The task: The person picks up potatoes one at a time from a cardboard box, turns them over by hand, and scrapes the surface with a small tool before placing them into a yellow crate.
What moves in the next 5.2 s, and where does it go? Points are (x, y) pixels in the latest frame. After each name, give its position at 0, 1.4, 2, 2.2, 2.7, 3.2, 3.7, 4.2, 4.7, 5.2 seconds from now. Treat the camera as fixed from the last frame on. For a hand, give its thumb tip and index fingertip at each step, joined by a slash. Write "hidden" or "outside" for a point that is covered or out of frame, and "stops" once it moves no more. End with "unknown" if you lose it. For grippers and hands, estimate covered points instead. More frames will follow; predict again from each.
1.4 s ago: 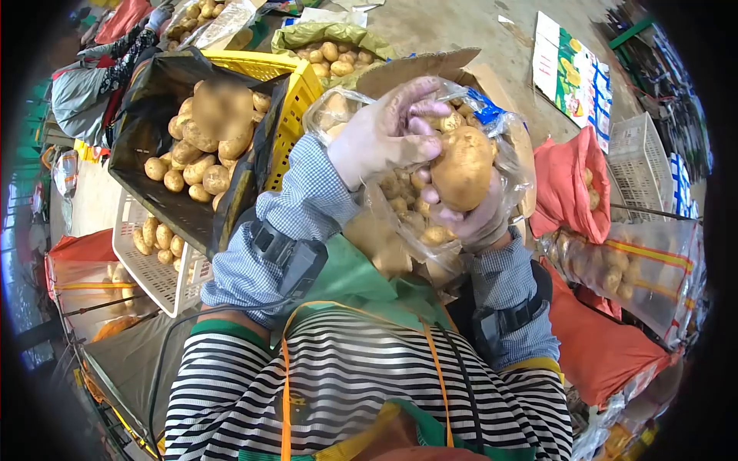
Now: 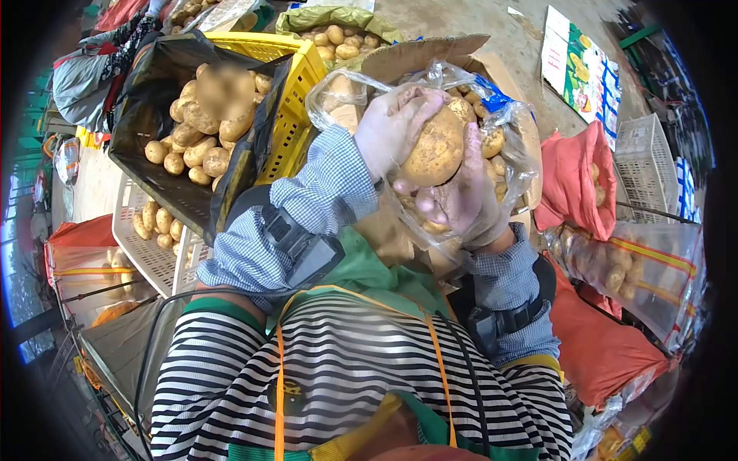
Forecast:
long mud-caked potato: hidden hidden hidden hidden (430, 103) (428, 145) (437, 155) (424, 125) (429, 110) (453, 128)
left hand: (441, 112)/(448, 99) (247, 45)/(307, 34) (273, 28)/(316, 27) (271, 26)/(319, 27) (311, 35)/(346, 43) (418, 136)/(436, 104) (425, 131)/(436, 108) (399, 86)/(418, 87) (407, 102)/(412, 59) (476, 169)/(441, 82)
right hand: (462, 136)/(418, 137) (446, 135)/(431, 138) (392, 144)/(411, 127) (389, 144)/(409, 131) (451, 92)/(413, 112) (449, 151)/(432, 135) (463, 138)/(447, 148) (448, 162)/(448, 132) (448, 164)/(443, 120) (476, 150)/(447, 132)

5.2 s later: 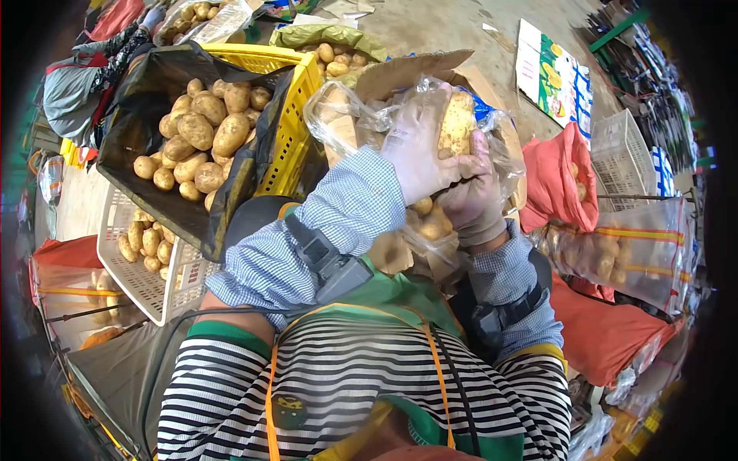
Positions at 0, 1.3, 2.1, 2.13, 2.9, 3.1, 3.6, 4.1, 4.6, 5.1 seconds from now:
long mud-caked potato: (455, 127) (448, 129) (447, 134) (448, 135) (446, 130) (461, 125) (465, 135) (468, 133) (470, 136) (465, 138)
left hand: (479, 161)/(443, 87) (419, 86)/(454, 93) (438, 100)/(454, 90) (437, 103)/(457, 91) (418, 125)/(433, 120) (428, 108)/(439, 96) (451, 99)/(449, 113) (444, 117)/(446, 96) (439, 123)/(446, 107) (443, 123)/(447, 114)
right hand: (476, 146)/(449, 131) (437, 152)/(463, 109) (423, 160)/(467, 114) (423, 161)/(467, 114) (430, 153)/(478, 105) (469, 131)/(478, 102) (474, 136)/(444, 120) (487, 137)/(454, 118) (492, 134)/(454, 119) (486, 130)/(449, 122)

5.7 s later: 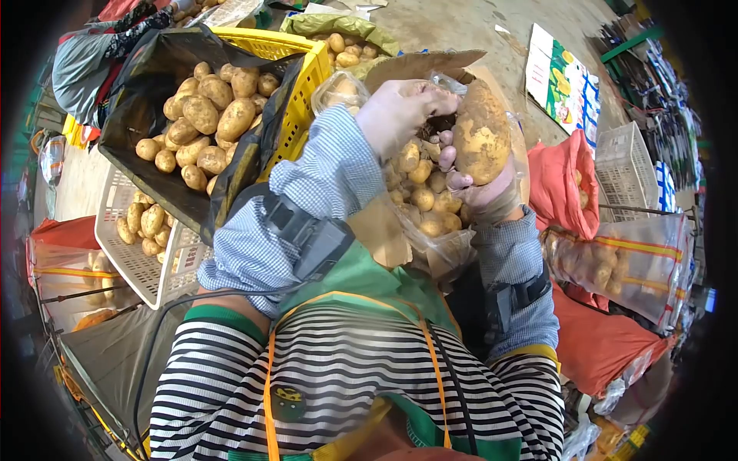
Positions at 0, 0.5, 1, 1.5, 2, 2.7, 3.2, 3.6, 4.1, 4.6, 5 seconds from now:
long mud-caked potato: (482, 134) (469, 140) (513, 105) (404, 60) (398, 52) (98, 229) hidden hidden hidden hidden hidden
golden spotted potato: hidden hidden (471, 149) (471, 149) (475, 156) (119, 188) hidden hidden hidden hidden hidden
oblong yellow potato: hidden hidden (452, 125) (452, 125) (452, 125) (452, 125) (452, 125) (452, 125) (452, 125) (448, 112) (407, 54)
left hand: (456, 107)/(452, 112) (444, 120)/(446, 116) (459, 96)/(456, 79) (375, 23)/(403, 27) (341, 12)/(382, 11) (89, 232)/(79, 191) (118, 272)/(130, 242) outside (346, 18)/(394, 29) (366, 26)/(405, 43) (384, 20)/(419, 30)
right hand: (495, 127)/(457, 116) (490, 124)/(447, 118) (540, 104)/(514, 85) (461, 162)/(478, 160) (457, 169)/(467, 169) (138, 155)/(155, 115) (480, 131)/(456, 119) (452, 146)/(451, 158) (437, 170)/(447, 172) (442, 121)/(454, 106) (466, 55)/(445, 55)

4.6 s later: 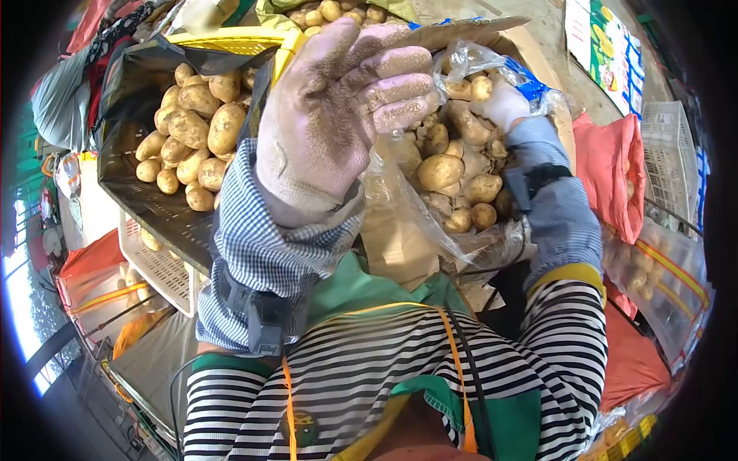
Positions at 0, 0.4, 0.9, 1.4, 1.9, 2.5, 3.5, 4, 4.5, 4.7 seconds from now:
oblong yellow potato: (482, 89) (410, 72) (356, 64) (343, 77) (88, 247) hidden hidden hidden hidden hidden
large dirt-covered potato: (468, 122) (468, 122) (458, 119) (486, 128) (570, 234) (553, 222) (515, 193) (503, 172) (506, 190) (495, 170)
left hand: (328, 24)/(409, 34) (353, 15)/(430, 13) (214, 39)/outside (226, 20)/outside (82, 271)/(85, 219) (129, 247)/(147, 164) (529, 244)/(535, 181) (509, 228)/(499, 156) (507, 230)/(506, 157) (489, 238)/(486, 156)
right hand: (474, 101)/(488, 80) (513, 42)/(478, 35) (458, 123)/(471, 111) (484, 142)/(486, 119) (629, 217)/(567, 163) (615, 210)/(568, 164) (561, 164)/(535, 136) (540, 146)/(518, 131) (554, 151)/(525, 138) (499, 151)/(509, 134)

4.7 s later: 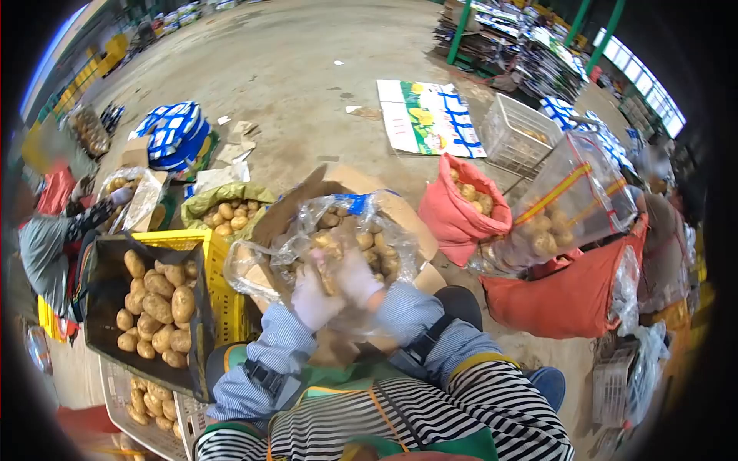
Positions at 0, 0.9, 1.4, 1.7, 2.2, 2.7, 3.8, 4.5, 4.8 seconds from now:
large dirt-covered potato: (327, 259) (304, 254) (327, 278) (313, 276) (298, 264) (303, 266) (325, 248) (300, 253) (283, 269)
left hand: (345, 296)/(313, 254) (303, 247)/(298, 240) (342, 279)/(325, 256) (308, 258)/(301, 243) (298, 251)/(287, 241) (296, 251)/(286, 241) (286, 238)/(286, 232) (298, 258)/(290, 238) (268, 260)/(263, 249)
right hand: (322, 248)/(328, 238) (316, 244)/(317, 239) (328, 240)/(307, 247) (320, 244)/(313, 241) (319, 254)/(303, 254) (310, 263)/(305, 242) (333, 258)/(331, 231) (322, 249)/(325, 244) (339, 238)/(321, 255)

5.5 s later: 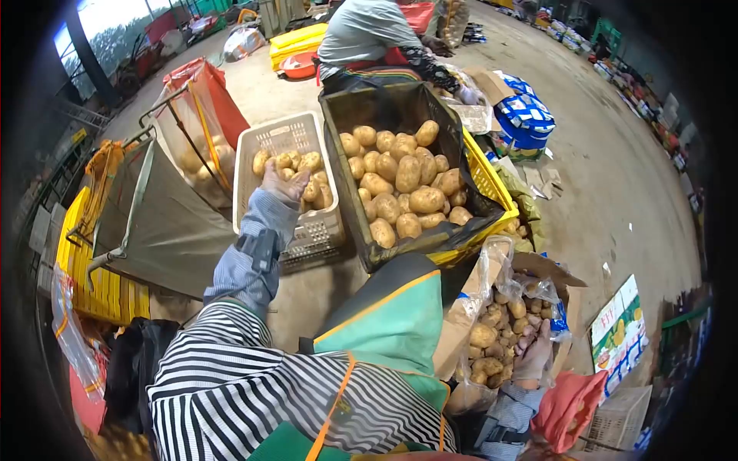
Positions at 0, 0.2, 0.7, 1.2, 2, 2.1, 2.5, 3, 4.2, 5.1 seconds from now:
smooth golden potato: (483, 334) (483, 334) (483, 334) (483, 334) (564, 321) (566, 323) (555, 328) (558, 330) hidden hidden
left hand: (275, 153)/(298, 159) (404, 132)/(423, 138) (559, 268)/(559, 277) (549, 209)/(555, 220) (566, 306)/(563, 294) (562, 323)/(566, 300) (565, 296)/(561, 290) (564, 313)/(560, 305) (512, 182)/(526, 192) (554, 281)/(567, 274)
right hand: (549, 319)/(534, 319) (553, 320)/(536, 321) (550, 331)/(542, 328) (504, 327)/(525, 325) (568, 336)/(565, 314) (566, 337)/(567, 317) (569, 336)/(551, 316) (569, 334)/(551, 316) (530, 320)/(530, 317) (538, 320)/(543, 308)

